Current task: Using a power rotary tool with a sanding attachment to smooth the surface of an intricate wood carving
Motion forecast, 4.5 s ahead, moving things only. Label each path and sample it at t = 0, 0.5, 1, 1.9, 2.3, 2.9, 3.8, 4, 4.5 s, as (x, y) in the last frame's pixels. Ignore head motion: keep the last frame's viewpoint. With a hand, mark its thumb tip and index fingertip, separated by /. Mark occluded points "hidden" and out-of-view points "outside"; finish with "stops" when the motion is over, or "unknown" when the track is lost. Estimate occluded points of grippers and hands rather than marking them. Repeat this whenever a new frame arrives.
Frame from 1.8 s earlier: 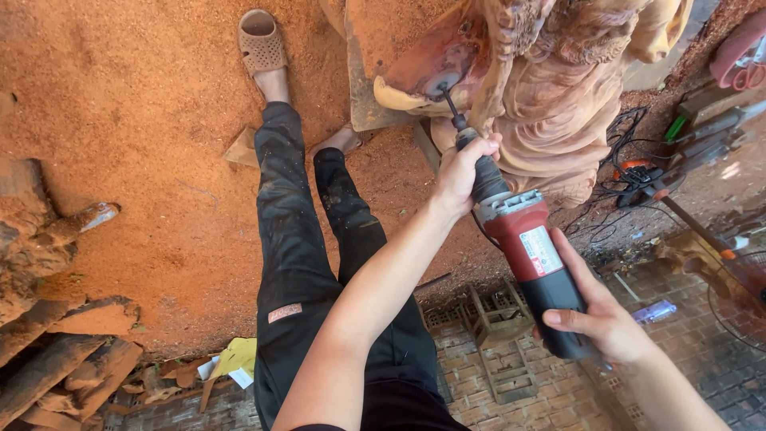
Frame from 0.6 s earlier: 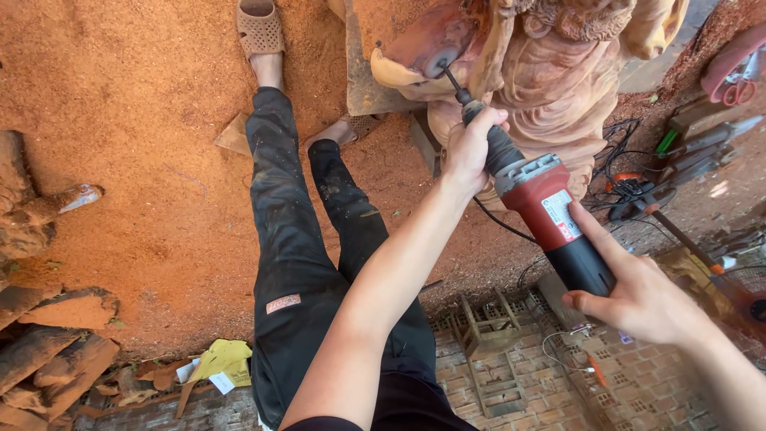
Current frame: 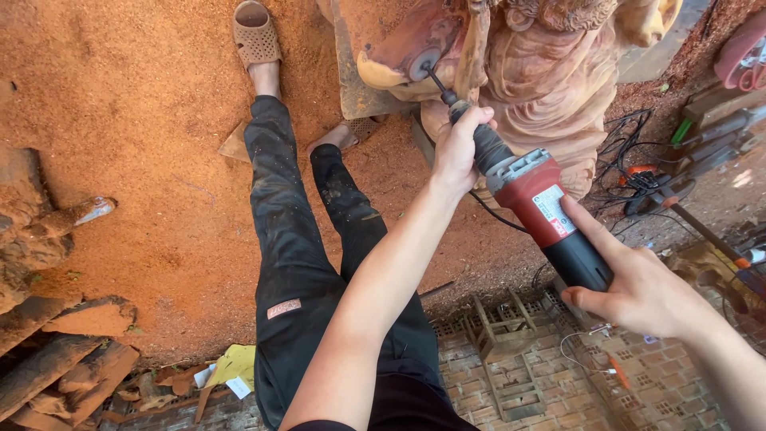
red and black rotary grinder with sanding disc: (525, 182) (518, 185) (501, 182) (463, 220) (463, 215) (460, 215) stops
left hand: (483, 110)/(488, 112) (480, 115)/(487, 115) (465, 118)/(477, 114) (468, 155)/(467, 123) (483, 149)/(477, 153) (469, 152)/(466, 154) (463, 154)/(462, 155) (458, 155)/(457, 155) (454, 153)/(454, 153)
right hand: (578, 299)/(568, 197) (563, 298)/(558, 200) (544, 293)/(538, 201) (457, 314)/(481, 249) (447, 303)/(471, 239) stops

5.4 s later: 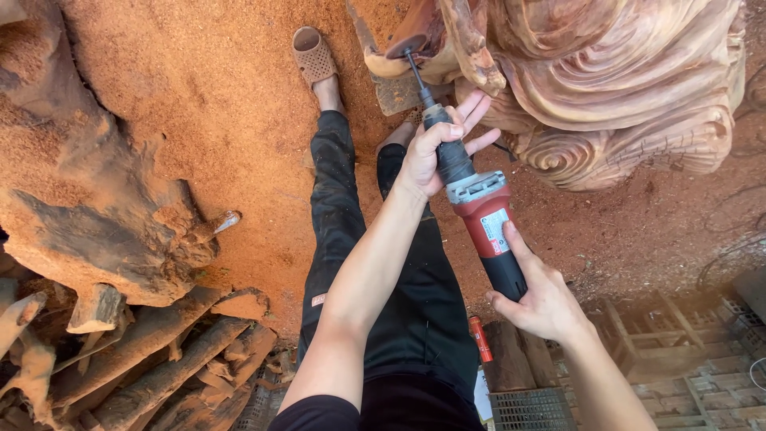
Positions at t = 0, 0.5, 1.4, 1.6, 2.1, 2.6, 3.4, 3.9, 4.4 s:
red and black rotary grinder with sanding disc: (479, 198) (480, 197) (482, 189) (488, 183) (479, 168) (476, 179) (433, 158) (450, 165) (442, 154)
left hand: (459, 134)/(458, 131) (462, 132)/(464, 128) (463, 113)/(481, 95) (473, 104)/(489, 104) (475, 86)/(502, 79) (477, 88)/(497, 86) (424, 68)/(455, 56) (456, 77)/(480, 63) (431, 65)/(463, 37)
right hand: (492, 299)/(509, 224) (489, 300)/(509, 226) (492, 299)/(516, 219) (491, 297)/(525, 211) (462, 287)/(518, 204) (447, 299)/(516, 225) (417, 276)/(470, 198) (431, 284)/(473, 208) (429, 274)/(483, 197)

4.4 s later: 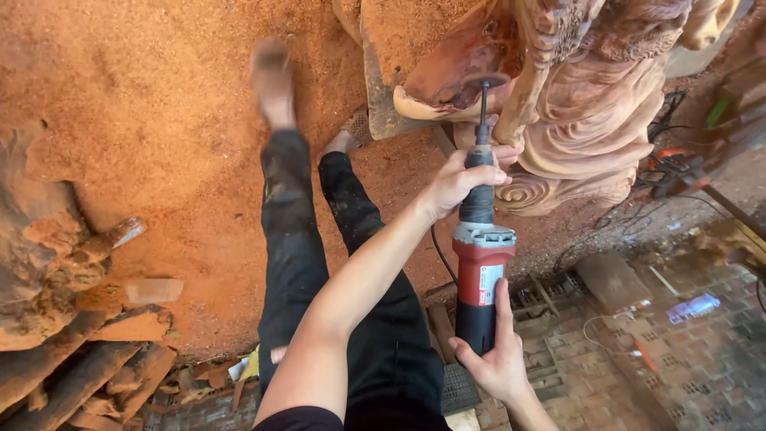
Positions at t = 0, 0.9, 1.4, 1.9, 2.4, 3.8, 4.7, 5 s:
red and black rotary grinder with sanding disc: (483, 245) (490, 238) (480, 237) (477, 233) (481, 214) (485, 195) (537, 209) (557, 204)
left hand: (498, 175)/(518, 151) (503, 165)/(512, 164) (506, 164)/(516, 160) (503, 162)/(510, 165) (505, 146)/(508, 157) (510, 130)/(509, 140) (522, 111)/(544, 64) (547, 117)/(557, 62)
right hand: (457, 345)/(506, 282) (459, 344)/(513, 283) (440, 335)/(500, 279) (441, 331)/(497, 276) (445, 317)/(500, 256) (458, 310)/(506, 242) (532, 332)/(570, 257) (557, 312)/(585, 243)

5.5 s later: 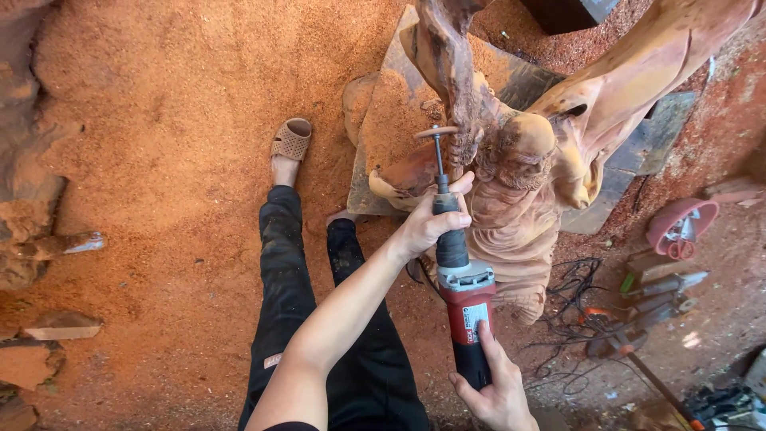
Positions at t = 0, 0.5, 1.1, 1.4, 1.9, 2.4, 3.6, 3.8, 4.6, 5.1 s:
red and black rotary grinder with sanding disc: (467, 287) (465, 280) (459, 282) (460, 278) (459, 279) (457, 287) (457, 281) (450, 279) (428, 286) (429, 291)
left hand: (462, 221)/(468, 222) (471, 218)/(479, 185) (471, 226)/(483, 205) (471, 224)/(481, 207) (472, 225)/(476, 224) (481, 239)/(486, 224) (470, 229)/(466, 165) (458, 229)/(466, 218) (465, 238)/(467, 224) (472, 240)/(471, 222)
right hand: (457, 380)/(481, 326) (451, 370)/(475, 315) (438, 367)/(461, 315) (440, 362)/(460, 311) (436, 358)/(458, 309) (428, 361)/(461, 314) (441, 358)/(464, 303) (438, 356)/(458, 302) (386, 364)/(422, 309) (382, 375)/(427, 313)

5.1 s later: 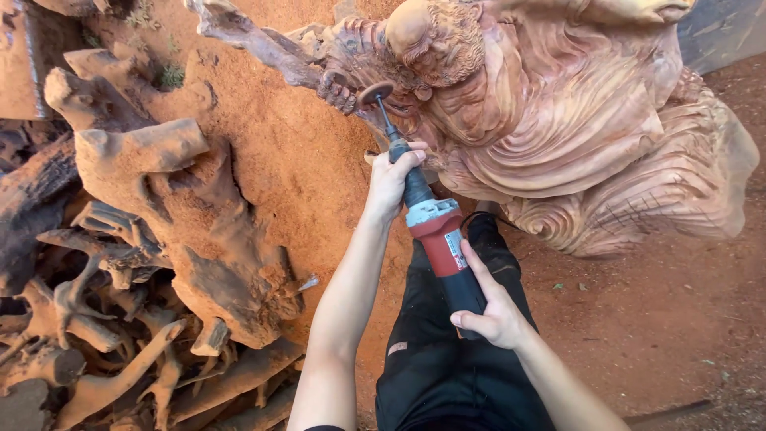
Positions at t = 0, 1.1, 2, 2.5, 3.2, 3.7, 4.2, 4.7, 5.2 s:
red and black rotary grinder with sanding disc: (433, 220) (443, 235) (448, 241) (460, 304) (484, 215) (484, 212) (496, 223) (493, 227) (499, 255)
left hand: (425, 154)/(426, 145) (425, 175)/(425, 181) (432, 182)/(430, 179) (441, 252)/(444, 254) (467, 158)/(467, 158) (475, 155)/(454, 148) (483, 168)/(476, 165) (478, 175)/(477, 178) (471, 232)/(476, 224)
right hand: (450, 322)/(463, 243) (459, 331)/(466, 259) (462, 336)/(470, 261) (478, 371)/(485, 292) (482, 229)/(485, 190) (483, 212)/(483, 187) (492, 229)/(495, 199) (486, 243)/(492, 206) (512, 261)/(496, 236)

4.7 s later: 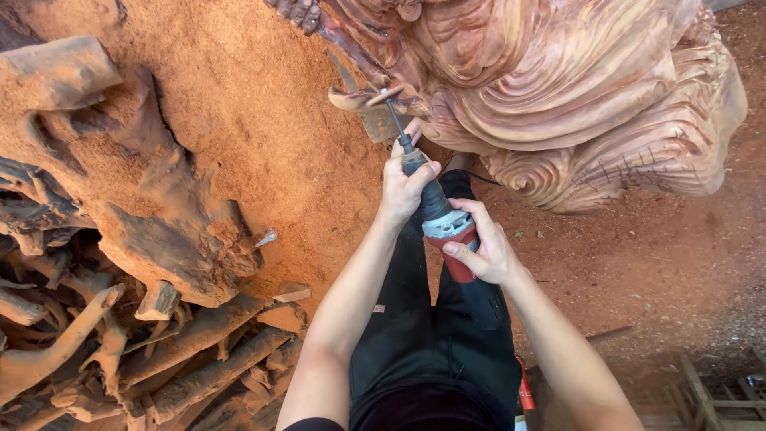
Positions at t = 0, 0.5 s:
red and black rotary grinder with sanding disc: (450, 230) (455, 255)
left hand: (439, 168)/(437, 169) (427, 226)/(434, 215)
right hand: (441, 250)/(451, 204) (467, 268)/(454, 231)

